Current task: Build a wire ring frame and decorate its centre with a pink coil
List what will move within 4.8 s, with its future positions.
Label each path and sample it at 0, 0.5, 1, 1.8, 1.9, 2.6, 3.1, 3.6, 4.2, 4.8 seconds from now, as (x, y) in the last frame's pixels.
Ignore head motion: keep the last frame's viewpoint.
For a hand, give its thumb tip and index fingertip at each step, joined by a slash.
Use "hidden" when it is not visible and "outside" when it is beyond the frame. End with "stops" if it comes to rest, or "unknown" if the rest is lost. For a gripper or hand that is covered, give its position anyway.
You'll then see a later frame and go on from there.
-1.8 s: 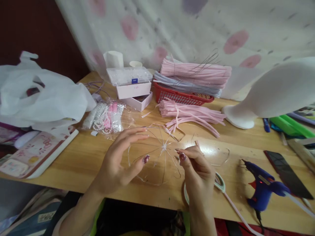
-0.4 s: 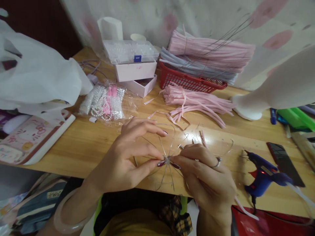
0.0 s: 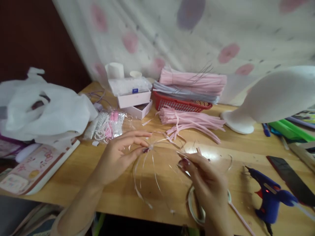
wire ring frame with radial spokes: (157, 169) (165, 180) (150, 183) (150, 174) (150, 174) (153, 162) (152, 163) (152, 164) (153, 163) (154, 161)
left hand: (147, 145)/(149, 149) (150, 154)/(153, 157) (135, 170)/(137, 166) (126, 148)/(133, 142) (123, 151)/(128, 146) (136, 143)/(141, 144) (133, 146)/(139, 149) (133, 146)/(139, 149) (144, 152)/(148, 152) (154, 145)/(149, 150)
right hand: (184, 161)/(178, 156) (197, 156)/(191, 160) (176, 177)/(173, 172) (187, 155)/(185, 156) (189, 154)/(190, 161) (179, 154)/(176, 151) (177, 153)/(173, 152) (176, 153)/(173, 155) (175, 153)/(170, 150) (177, 152)/(171, 153)

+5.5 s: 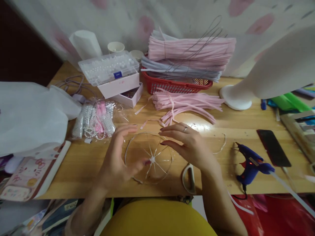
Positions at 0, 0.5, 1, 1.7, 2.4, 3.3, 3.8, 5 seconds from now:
wire ring frame with radial spokes: (149, 158) (139, 161) (141, 163) (146, 165) (153, 155) (160, 156) (164, 155) (137, 158)
left hand: (147, 153)/(138, 129) (137, 161)/(149, 152) (148, 162)/(146, 162) (150, 165)/(153, 162) (138, 147)/(138, 150) (153, 154)/(146, 160) (155, 142)/(145, 148) (119, 123)/(116, 134)
right hand: (163, 140)/(158, 136) (150, 153)/(148, 160) (150, 158)/(156, 164) (151, 146)/(157, 164) (180, 124)/(172, 128) (184, 137)/(178, 140) (183, 131)/(178, 134) (166, 128)/(168, 126)

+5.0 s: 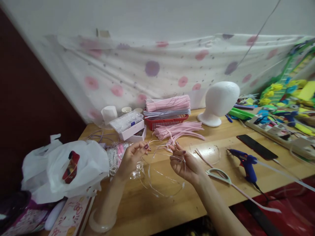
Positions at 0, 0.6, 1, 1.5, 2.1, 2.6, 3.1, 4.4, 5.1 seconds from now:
wire ring frame with radial spokes: (161, 169) (165, 171) (163, 163) (169, 153) (172, 145) (171, 154) (176, 155) (174, 155) (180, 156)
left hand: (148, 145)/(145, 155) (154, 151)/(152, 157) (157, 148)/(160, 151) (162, 139)/(166, 143) (172, 132)/(176, 132) unknown
right hand: (172, 145)/(173, 144) (175, 146)/(165, 148) (171, 146)/(164, 147) (180, 140)/(168, 142) (186, 137)/(175, 139) (188, 138)/(181, 139) (194, 136)/(190, 138) (192, 128)/(183, 135) (185, 129)/(188, 136)

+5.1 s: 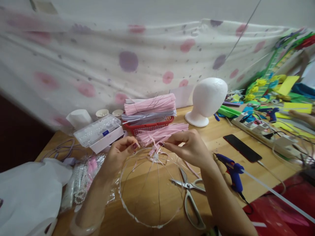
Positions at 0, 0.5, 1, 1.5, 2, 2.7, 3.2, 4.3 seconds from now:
wire ring frame with radial spokes: (153, 186) (153, 175) (156, 176) (155, 170) (149, 193) (151, 210) (153, 209) (150, 199)
left hand: (138, 145)/(137, 148) (138, 143)/(137, 144) (140, 147)/(138, 152) (141, 150)/(138, 157) (151, 151)/(153, 155) (156, 168)/(158, 168) (156, 168)/(158, 168) (150, 160)/(153, 159)
right hand: (163, 143)/(167, 151) (177, 135)/(172, 138) (173, 140)/(174, 146) (170, 139)/(169, 140) (153, 166)/(151, 165) (149, 179)/(146, 179) (150, 178)/(150, 176) (153, 168)/(142, 174)

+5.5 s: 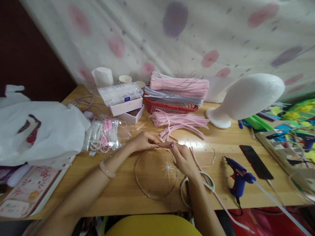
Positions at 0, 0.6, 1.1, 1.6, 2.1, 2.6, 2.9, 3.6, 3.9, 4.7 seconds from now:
wire ring frame with radial spokes: (157, 172) (157, 172) (158, 173) (158, 172) (156, 167) (155, 171) (151, 177) (150, 175) (151, 172) (152, 173)
left hand: (161, 147)/(162, 142) (160, 147)/(161, 143) (165, 147)/(166, 145) (161, 144)/(163, 141) (143, 143)/(144, 140) (154, 175)/(141, 147) (141, 179)/(129, 150) (135, 152)/(135, 154) (139, 149)/(135, 155) (139, 151)/(134, 154)
right hand: (169, 143)/(156, 147) (183, 139)/(165, 156) (179, 142)/(168, 147) (175, 147)/(167, 149) (180, 149)/(174, 155) (180, 157)/(175, 164) (185, 167)/(175, 167) (169, 178)/(162, 177) (173, 169)/(164, 174) (176, 172)/(171, 171)

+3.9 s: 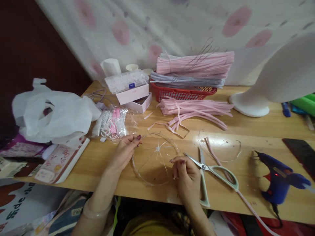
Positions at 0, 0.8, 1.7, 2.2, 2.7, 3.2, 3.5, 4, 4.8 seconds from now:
wire ring frame with radial spokes: (156, 159) (157, 160) (159, 147) (160, 146) (161, 146) (161, 147) (161, 148) (160, 148) (159, 146)
left hand: (143, 135)/(140, 142) (142, 136)/(139, 140) (139, 138)/(139, 146) (143, 140)/(142, 147) (143, 141)/(143, 149) (144, 140)/(143, 146) (145, 136)/(142, 140) (145, 134)/(143, 140) (151, 156)/(150, 153)
right hand: (180, 158)/(171, 163) (185, 162)/(178, 161) (191, 164)/(188, 160) (186, 150)/(180, 148) (187, 149)/(180, 149) (184, 150)/(180, 151) (179, 161)/(172, 156) (176, 163)/(169, 162) (177, 167)/(169, 168)

